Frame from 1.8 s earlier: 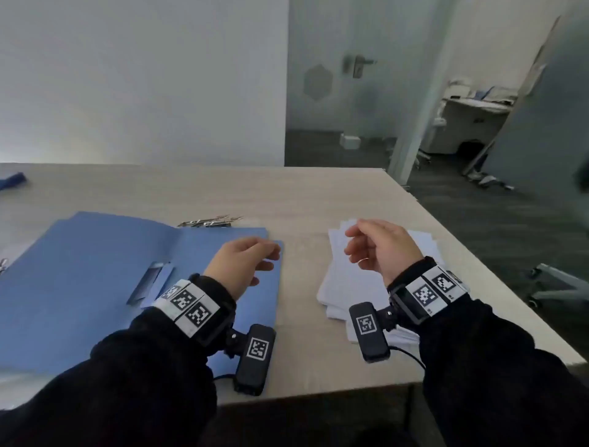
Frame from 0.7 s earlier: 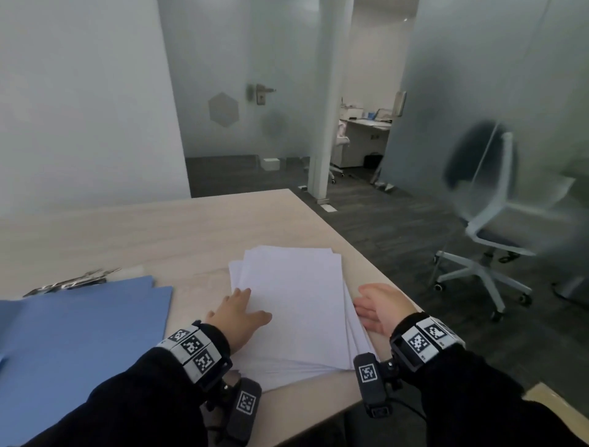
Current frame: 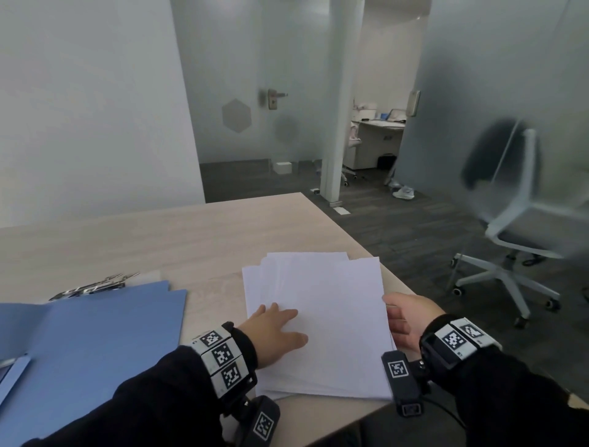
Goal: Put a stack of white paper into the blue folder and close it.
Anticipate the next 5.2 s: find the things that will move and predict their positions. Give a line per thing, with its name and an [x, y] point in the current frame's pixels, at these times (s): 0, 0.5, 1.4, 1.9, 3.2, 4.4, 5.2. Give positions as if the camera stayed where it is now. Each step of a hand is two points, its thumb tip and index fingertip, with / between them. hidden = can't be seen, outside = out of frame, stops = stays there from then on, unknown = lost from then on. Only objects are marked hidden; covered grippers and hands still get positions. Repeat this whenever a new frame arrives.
blue folder: [74, 355] [74, 355] [74, 355] [74, 355] outside [63, 376] [51, 312]
stack of white paper: [324, 323] [333, 321] [336, 249] [242, 278] [130, 360] [148, 431] hidden
left hand: [306, 335]/[295, 306] [303, 330]/[292, 302] [278, 279]/[290, 275] [155, 305]/[171, 295] outside outside outside
right hand: [383, 302]/[376, 309] [385, 306]/[381, 306] [374, 275]/[366, 262] [270, 283]/[256, 276] [132, 356]/[130, 360] [152, 343]/[144, 351] [161, 309]/[143, 324]

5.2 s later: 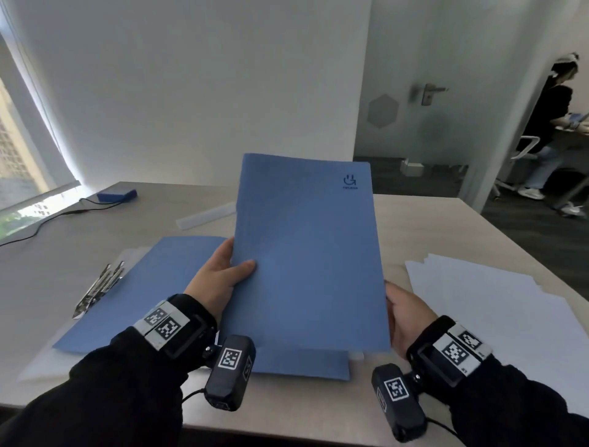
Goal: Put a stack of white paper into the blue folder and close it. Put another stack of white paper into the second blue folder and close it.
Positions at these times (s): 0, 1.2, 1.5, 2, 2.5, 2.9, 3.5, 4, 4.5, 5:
blue folder: [308, 253] [364, 263] [362, 264] [351, 253] [362, 233] [361, 225] [368, 229] stops
stack of white paper: [502, 318] [502, 318] [502, 318] [502, 318] [502, 318] [502, 318] [502, 318] outside outside hidden
left hand: [256, 266]/[259, 239] [299, 239]/[290, 253] [299, 243]/[277, 254] [308, 243]/[307, 237] [301, 234]/[290, 224] [314, 249]/[314, 244] [426, 294]/[435, 291] [493, 339]/[457, 309] [487, 339]/[463, 309] [488, 264]/[481, 244]
right hand: [366, 277]/[347, 284] [431, 290]/[417, 269] [428, 288]/[415, 268] [409, 284]/[399, 264] [419, 262]/[412, 252] [399, 231]/[395, 233] [521, 283]/[510, 284] outside outside outside

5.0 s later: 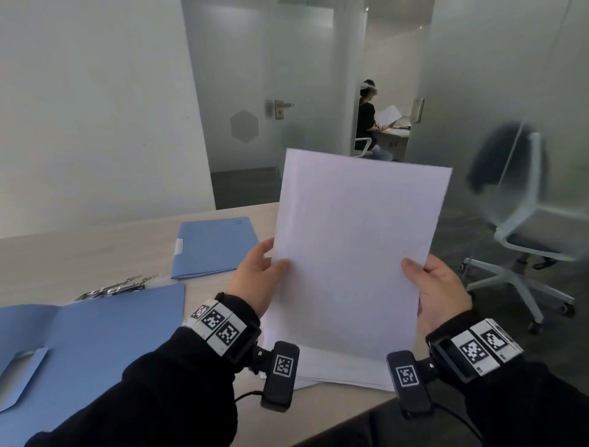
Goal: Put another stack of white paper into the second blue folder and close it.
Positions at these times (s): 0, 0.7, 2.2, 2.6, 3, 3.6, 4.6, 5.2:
blue folder: [78, 350] [78, 350] outside outside [27, 352] [69, 369] [81, 280] [90, 283]
stack of white paper: [352, 258] [313, 256] [103, 366] [104, 362] [112, 404] hidden [134, 159] hidden
left hand: [287, 260]/[283, 243] [253, 275]/[251, 295] outside outside outside [2, 409]/[15, 372] [21, 337]/[19, 316] [29, 343]/[32, 318]
right hand: [402, 263]/[395, 257] [353, 280]/[343, 275] [137, 351]/[132, 351] [132, 352]/[132, 350] [139, 346]/[131, 349] [153, 329]/[138, 343] [179, 314]/[164, 303] [178, 320]/[167, 306]

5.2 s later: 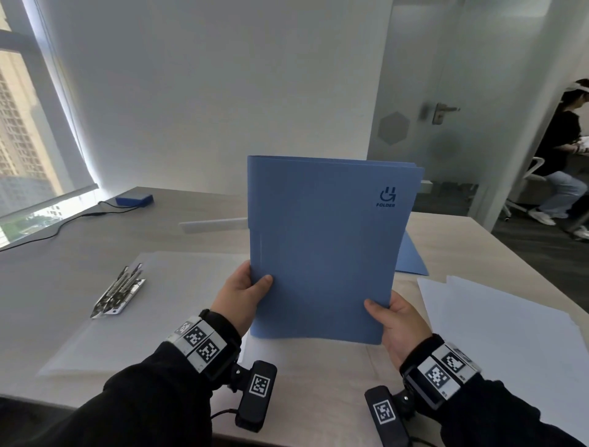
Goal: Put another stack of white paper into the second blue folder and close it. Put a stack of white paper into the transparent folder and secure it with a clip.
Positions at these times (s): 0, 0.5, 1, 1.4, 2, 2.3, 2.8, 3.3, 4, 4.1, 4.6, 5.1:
blue folder: [329, 249] [319, 266] [310, 283] [307, 282] [313, 255] [340, 234] [371, 233] [379, 242] stops
stack of white paper: [511, 336] [511, 336] [511, 336] [511, 336] [511, 336] [511, 336] [511, 336] [511, 336] [555, 369] [558, 371] [567, 375] [581, 369]
left hand: [269, 279]/[276, 261] [269, 281]/[274, 271] [239, 249]/[233, 235] [239, 257]/[243, 274] [271, 259]/[272, 254] [298, 239]/[300, 243] [317, 264]/[324, 266] [388, 297]/[397, 301] [475, 349]/[451, 325] [474, 350]/[455, 328] [476, 353]/[469, 333] [470, 344]/[467, 328]
right hand: [366, 302]/[358, 287] [364, 297]/[357, 285] [364, 305]/[355, 296] [363, 302]/[354, 294] [365, 263]/[358, 257] [391, 260]/[388, 250] [410, 249]/[409, 250] [487, 274]/[480, 274] outside outside outside outside

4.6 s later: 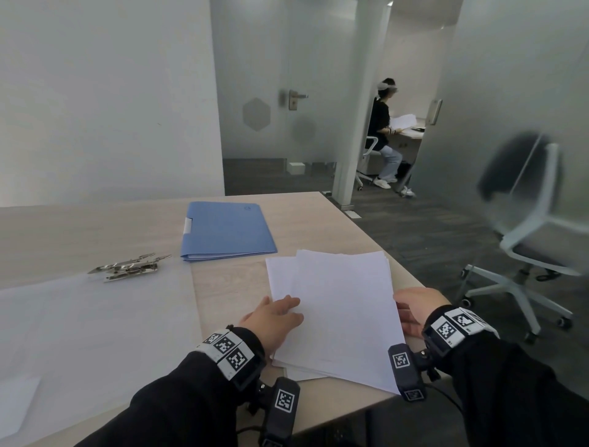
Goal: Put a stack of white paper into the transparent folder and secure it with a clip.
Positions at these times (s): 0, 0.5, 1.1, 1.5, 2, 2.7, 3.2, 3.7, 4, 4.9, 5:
stack of white paper: [341, 315] [344, 308] [353, 240] [352, 253] [261, 231] [53, 315] outside outside [15, 382] [24, 386] [24, 386]
left hand: [300, 315]/[301, 297] [296, 308]/[297, 294] [292, 232]/[305, 230] [294, 268]/[308, 266] [196, 253]/[207, 262] outside outside outside outside outside outside
right hand: [395, 305]/[390, 303] [393, 293]/[388, 289] [405, 254]/[400, 247] [388, 278]/[384, 273] [300, 262]/[290, 259] [68, 313]/[61, 314] outside outside [22, 353]/[17, 357] outside/[15, 380] outside/[14, 381]

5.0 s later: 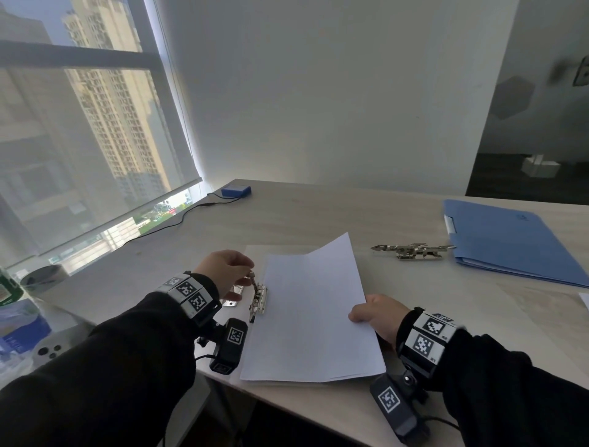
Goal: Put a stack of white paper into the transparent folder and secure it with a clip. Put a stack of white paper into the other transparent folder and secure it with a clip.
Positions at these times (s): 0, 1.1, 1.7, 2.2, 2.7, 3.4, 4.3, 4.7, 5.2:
stack of white paper: [309, 315] [310, 312] [303, 283] stops
metal lever clip of transparent folder: [258, 297] [261, 300] [273, 308] hidden hidden hidden hidden hidden hidden
left hand: [248, 268]/[254, 266] [254, 316]/[248, 305] [430, 303]/[432, 310] outside outside outside outside outside outside
right hand: [346, 318]/[346, 319] [348, 317]/[345, 315] [508, 315]/[493, 318] outside outside outside outside outside outside

